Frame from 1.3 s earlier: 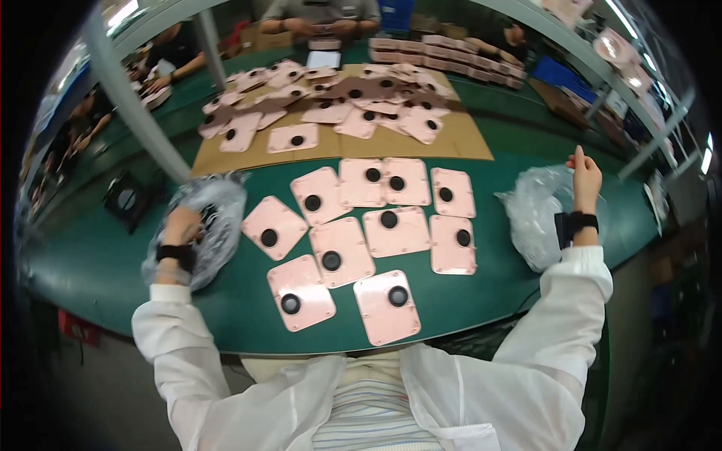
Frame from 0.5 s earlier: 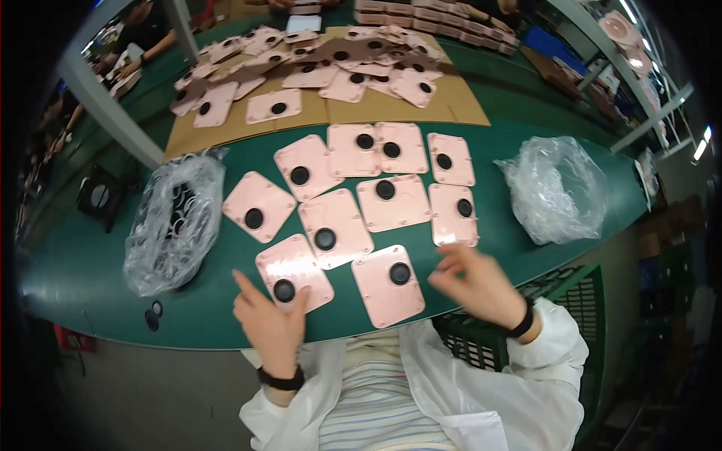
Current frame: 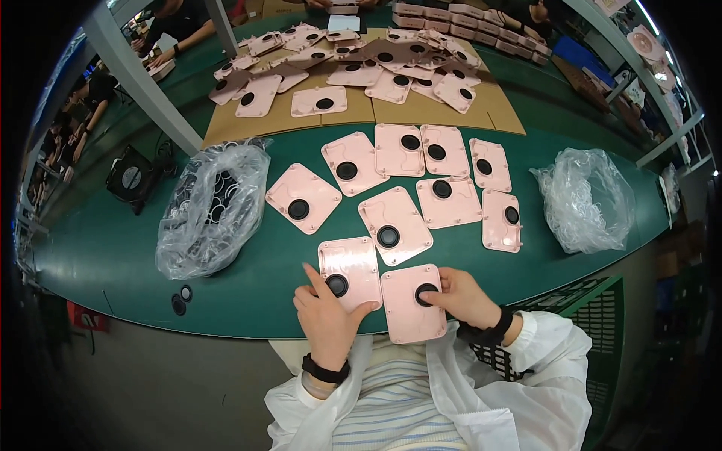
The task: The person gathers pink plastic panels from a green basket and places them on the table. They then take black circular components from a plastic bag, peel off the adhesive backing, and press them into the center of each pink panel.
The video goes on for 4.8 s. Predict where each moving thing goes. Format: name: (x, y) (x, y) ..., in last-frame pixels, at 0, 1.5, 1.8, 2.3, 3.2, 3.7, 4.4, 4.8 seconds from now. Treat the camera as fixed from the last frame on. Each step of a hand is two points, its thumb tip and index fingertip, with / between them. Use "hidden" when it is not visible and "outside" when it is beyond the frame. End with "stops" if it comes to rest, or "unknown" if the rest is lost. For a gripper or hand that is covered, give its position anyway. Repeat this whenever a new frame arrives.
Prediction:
pink panel with black disc: (349, 274) (352, 253) (348, 178) hidden hidden hidden hidden hidden
pink panel with black disc: (413, 303) (394, 248) (365, 153) hidden hidden hidden hidden hidden
pink panel with black disc: (395, 225) (371, 234) (355, 163) hidden hidden hidden hidden hidden
pink panel with black disc: (303, 198) (303, 198) (303, 198) (300, 195) (307, 265) (382, 179) (351, 142) hidden
pink panel with black disc: (354, 163) (354, 163) (352, 165) (349, 168) (325, 197) (385, 171) (355, 136) hidden
pink panel with black disc: (399, 150) (399, 150) (399, 150) (399, 150) (399, 150) (389, 181) (357, 147) hidden
left hand: (371, 304)/(308, 267) (373, 275)/(341, 236) (363, 276)/(346, 249) (321, 221)/(299, 192) (300, 286)/(273, 270) (305, 247)/(304, 223) (306, 176)/(317, 172) (316, 179)/(326, 174)
right hand: (427, 292)/(424, 274) (403, 238)/(391, 231) (371, 147)/(368, 148) (343, 176)/(354, 135) (329, 190)/(339, 192) (393, 162)/(404, 141) (356, 117)/(355, 118) (445, 104)/(442, 106)

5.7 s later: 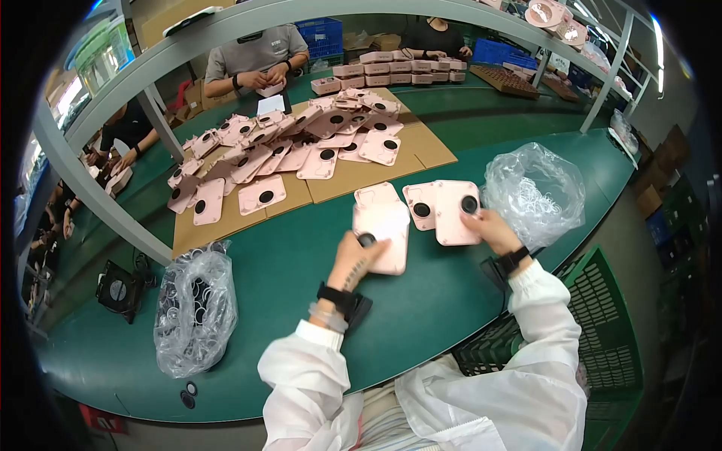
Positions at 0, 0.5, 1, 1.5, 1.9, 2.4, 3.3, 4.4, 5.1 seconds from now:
pink panel with black disc: (376, 200) (377, 208) (333, 234) hidden hidden hidden hidden hidden hidden
pink panel with black disc: (424, 205) (394, 211) (342, 233) hidden hidden hidden hidden hidden hidden
pink panel with black disc: (381, 238) (381, 207) (336, 228) hidden hidden hidden hidden hidden hidden
pink panel with black disc: (457, 212) (427, 204) (359, 223) (273, 154) hidden hidden hidden hidden hidden
pink plastic panel: hidden hidden hidden hidden hidden hidden (505, 389) (499, 399) (532, 392)
left hand: (391, 248)/(369, 237) (380, 207)/(358, 208) (329, 234)/(334, 227) (305, 265)/(308, 259) (348, 280)/(353, 274) outside (473, 373)/(472, 371) (452, 390)/(449, 388) (456, 388)/(454, 387)
right hand: (460, 219)/(458, 219) (431, 208)/(434, 204) (369, 226)/(369, 213) (294, 155)/(311, 141) (506, 360)/(495, 314) (624, 426)/(625, 413) (500, 401)/(516, 389) (501, 418)/(511, 390) (538, 392)/(539, 377)

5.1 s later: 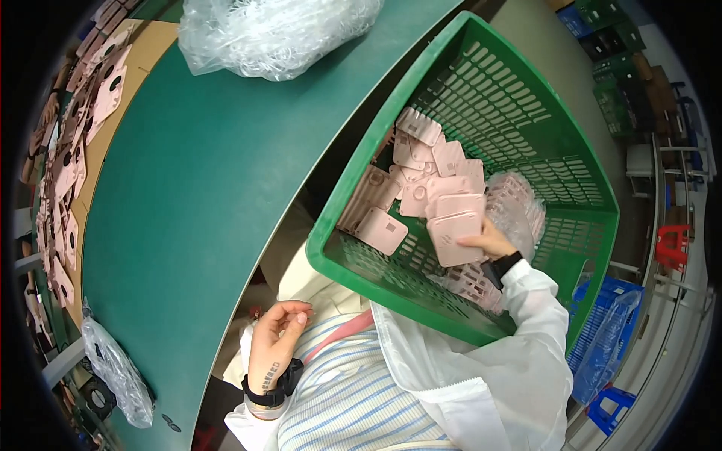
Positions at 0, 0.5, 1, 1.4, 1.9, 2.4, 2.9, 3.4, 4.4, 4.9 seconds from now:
pink plastic panel: hidden (112, 268) (121, 296) (122, 299) (122, 299) (122, 299) (122, 299) (122, 299) (103, 289) (112, 300)
pink plastic panel: hidden hidden (143, 228) (146, 221) (104, 217) (106, 230) stops
pink plastic panel: hidden hidden (111, 196) (123, 187) (129, 152) (120, 163) (119, 187) stops
pink plastic panel: hidden hidden hidden hidden hidden hidden (156, 282) (165, 277) (147, 256) (144, 250)
pink plastic panel: (459, 216) (235, 251) (152, 236) (166, 231) (162, 190) (151, 195) (140, 137) (152, 99) (191, 199) (179, 199)
pink plastic panel: (456, 239) (265, 254) (164, 211) (177, 209) (179, 162) (170, 164) (163, 114) (179, 74) (164, 102) (150, 114)
left hand: (304, 316)/(308, 309) (124, 335)/(118, 271) (132, 298)/(125, 287) (122, 238)/(132, 226) (99, 224)/(84, 222) (118, 186)/(118, 180) (185, 302)/(168, 291) (208, 308)/(185, 289) (162, 279)/(125, 275) (158, 256)/(129, 263)
right hand: (462, 241)/(459, 214) (248, 282)/(199, 212) (143, 219)/(139, 209) (153, 211)/(147, 191) (153, 169)/(149, 132) (142, 168)/(133, 125) (133, 112)/(129, 91) (152, 54)/(153, 41) (193, 182)/(168, 143) (158, 180)/(145, 154)

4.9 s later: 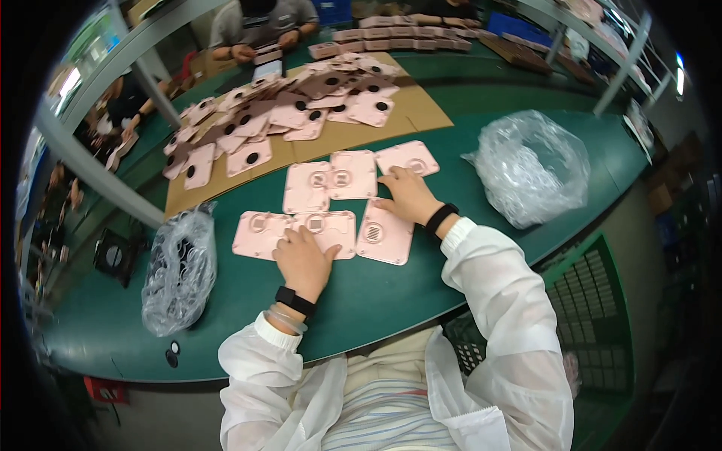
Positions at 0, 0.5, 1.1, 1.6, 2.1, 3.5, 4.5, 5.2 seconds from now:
pink plastic panel: (262, 235) (271, 232) (271, 232) (271, 232) (271, 232) (262, 235) (264, 198) (264, 198)
pink plastic panel: hidden hidden hidden hidden hidden hidden (644, 286) (241, 252)
pink plastic panel: hidden hidden hidden hidden hidden hidden (644, 280) (264, 214)
pink plastic panel: hidden hidden hidden hidden hidden hidden (624, 299) (229, 290)
pink plastic panel: hidden hidden (514, 315) (502, 326) hidden hidden (641, 283) (276, 216)
left hand: (334, 250)/(302, 230) (460, 335)/(468, 294) (486, 394)/(495, 387) (468, 372)/(474, 364) (464, 366)/(470, 359) (292, 257)/(264, 242) (309, 253)/(317, 244) (217, 298)/(219, 282)

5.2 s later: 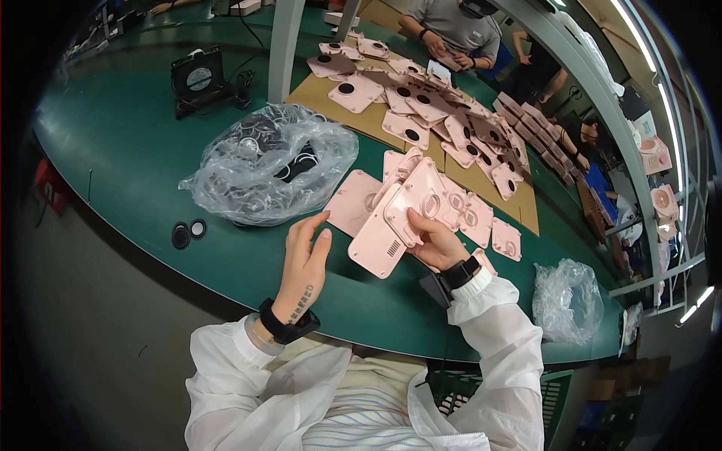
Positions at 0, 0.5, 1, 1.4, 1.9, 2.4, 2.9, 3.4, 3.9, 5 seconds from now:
pink plastic panel: (411, 194) (389, 242) (324, 271) stops
pink plastic panel: (378, 241) (401, 314) (445, 276) (445, 276) (417, 273) (412, 276) (396, 277) stops
pink plastic panel: (415, 203) (414, 275) (447, 259) (399, 272) (519, 294) (508, 269) stops
left hand: (324, 229)/(324, 213) (368, 267)/(376, 258) (304, 295)/(292, 278) (364, 319)/(360, 287) (409, 344)/(410, 302) (405, 337)/(409, 298) (448, 440)/(468, 425) (424, 400)/(429, 389) (436, 389)/(437, 381) (441, 376)/(448, 347)
right hand: (411, 213)/(400, 206) (412, 294)/(401, 274) (439, 282)/(436, 266) (413, 290)/(408, 265) (525, 298)/(525, 288) (523, 299)/(517, 288) (641, 431)/(646, 421) (477, 419)/(484, 419) (455, 432)/(463, 433) (466, 360)/(468, 337)

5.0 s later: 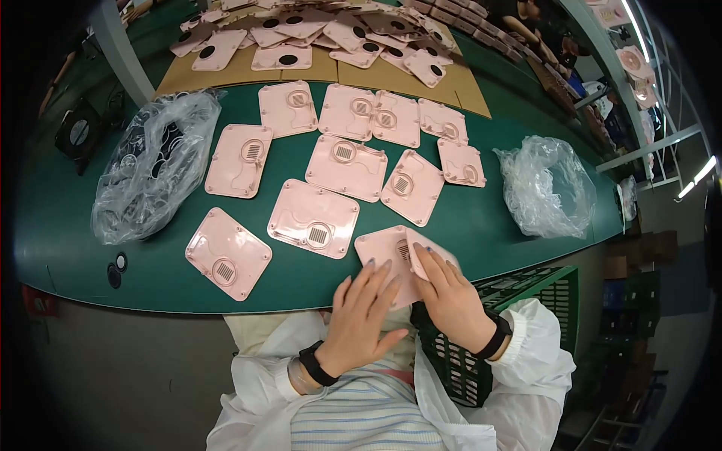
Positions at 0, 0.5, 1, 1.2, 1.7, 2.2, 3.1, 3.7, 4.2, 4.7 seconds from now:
pink plastic panel: (430, 257) (452, 222) (444, 224) stops
plastic bag of black discs: (155, 166) (155, 166) (155, 166) (155, 166) (141, 155) (142, 165) (143, 162) (144, 167) (150, 167) (150, 167)
handful of black discs: hidden hidden hidden hidden hidden hidden hidden (131, 145) (274, 231) (389, 243)
left hand: (398, 321)/(394, 285) (396, 311)/(391, 273) (286, 280)/(244, 252) (277, 275)/(246, 246) (119, 123)/(117, 109) (147, 150)/(138, 126) (154, 156)/(148, 128) (130, 142)/(131, 136) (250, 219)/(266, 192) (376, 212)/(401, 212)
right hand: (428, 291)/(419, 265) (473, 225)/(471, 201) (458, 182)/(464, 161) (456, 180)/(464, 159) (463, 178)/(472, 157) (460, 180)/(469, 160) (465, 182)/(467, 165) (468, 183)/(468, 164) (436, 214)/(427, 187) (462, 232)/(473, 222)

